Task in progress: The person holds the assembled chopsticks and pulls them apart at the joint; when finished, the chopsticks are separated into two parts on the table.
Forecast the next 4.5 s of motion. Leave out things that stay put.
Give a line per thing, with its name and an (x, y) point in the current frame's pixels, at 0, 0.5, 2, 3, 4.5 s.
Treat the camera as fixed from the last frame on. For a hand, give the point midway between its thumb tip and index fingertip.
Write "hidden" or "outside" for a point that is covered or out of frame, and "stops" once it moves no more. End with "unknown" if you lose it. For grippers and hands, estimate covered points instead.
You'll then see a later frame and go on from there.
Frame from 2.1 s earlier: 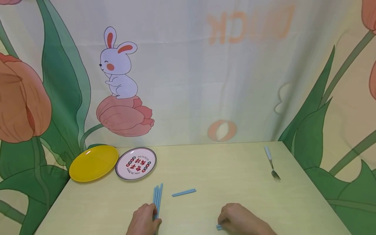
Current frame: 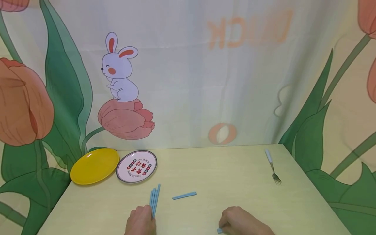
light blue chopstick tip half: (154, 215) (153, 214) (154, 204) (164, 197) (178, 191)
light blue chopstick handle half: (157, 195) (157, 194) (165, 186) (178, 184) (197, 185)
left hand: (155, 213) (155, 212) (153, 204) (162, 195) (175, 187)
right hand: (219, 221) (219, 221) (218, 213) (211, 198) (203, 186)

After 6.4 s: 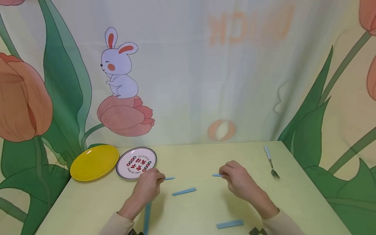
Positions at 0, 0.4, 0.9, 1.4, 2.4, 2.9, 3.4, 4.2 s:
light blue chopstick tip half: (167, 179) (170, 181) (172, 179) (175, 179) (181, 179) (185, 181) (187, 185) (188, 189)
light blue chopstick handle half: (219, 176) (221, 179) (223, 182) (223, 187) (225, 195) (224, 201) (224, 204) (224, 207)
left hand: (164, 175) (168, 176) (171, 175) (173, 175) (179, 174) (182, 176) (184, 179) (185, 183)
right hand: (221, 172) (221, 174) (223, 177) (223, 181) (224, 190) (223, 195) (222, 198) (222, 201)

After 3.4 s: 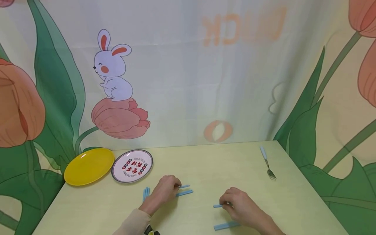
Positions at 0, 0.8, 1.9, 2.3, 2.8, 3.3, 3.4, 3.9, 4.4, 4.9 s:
light blue chopstick handle half: (221, 206) (220, 209) (220, 216) (220, 218) (219, 220) stops
left hand: (181, 181) (182, 185) (181, 185) (181, 185) (181, 184) (178, 183) (177, 183) (166, 192) (160, 199) (157, 207)
right hand: (219, 199) (219, 202) (218, 208) (218, 209) stops

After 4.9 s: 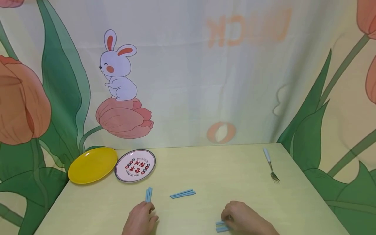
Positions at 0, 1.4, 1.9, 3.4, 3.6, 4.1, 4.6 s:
light blue chopstick tip half: hidden (148, 219) (148, 218) (149, 213) (151, 210) (156, 205) (163, 200)
light blue chopstick handle half: (151, 195) (151, 195) (151, 198) (158, 195) (161, 193) (169, 189) (177, 187)
left hand: (159, 207) (154, 214) (152, 214) (150, 210) (152, 207) (156, 201) (162, 197)
right hand: (221, 214) (221, 216) (221, 216) (220, 214) (219, 211) (216, 203) (215, 199)

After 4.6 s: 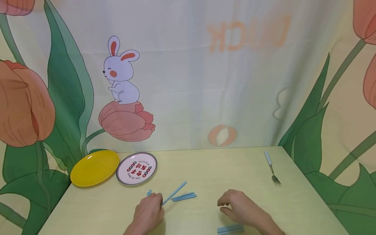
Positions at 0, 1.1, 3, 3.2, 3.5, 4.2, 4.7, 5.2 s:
light blue chopstick tip half: (164, 202) (178, 197) hidden (157, 187) (167, 188) (174, 186) (179, 185) (180, 186)
light blue chopstick handle half: (178, 189) (195, 191) hidden (232, 183) (224, 191) (222, 196) (223, 200) (223, 203)
left hand: (163, 199) (173, 194) unknown
right hand: (216, 201) (212, 193) unknown

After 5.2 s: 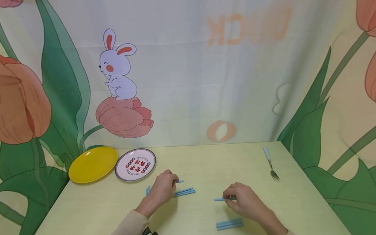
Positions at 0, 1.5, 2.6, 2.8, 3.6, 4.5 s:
light blue chopstick tip half: (179, 182) (183, 184) (185, 186) stops
light blue chopstick handle half: (222, 199) (222, 206) (222, 210) (222, 211) (221, 214) (221, 217)
left hand: (178, 176) (183, 179) (184, 181) stops

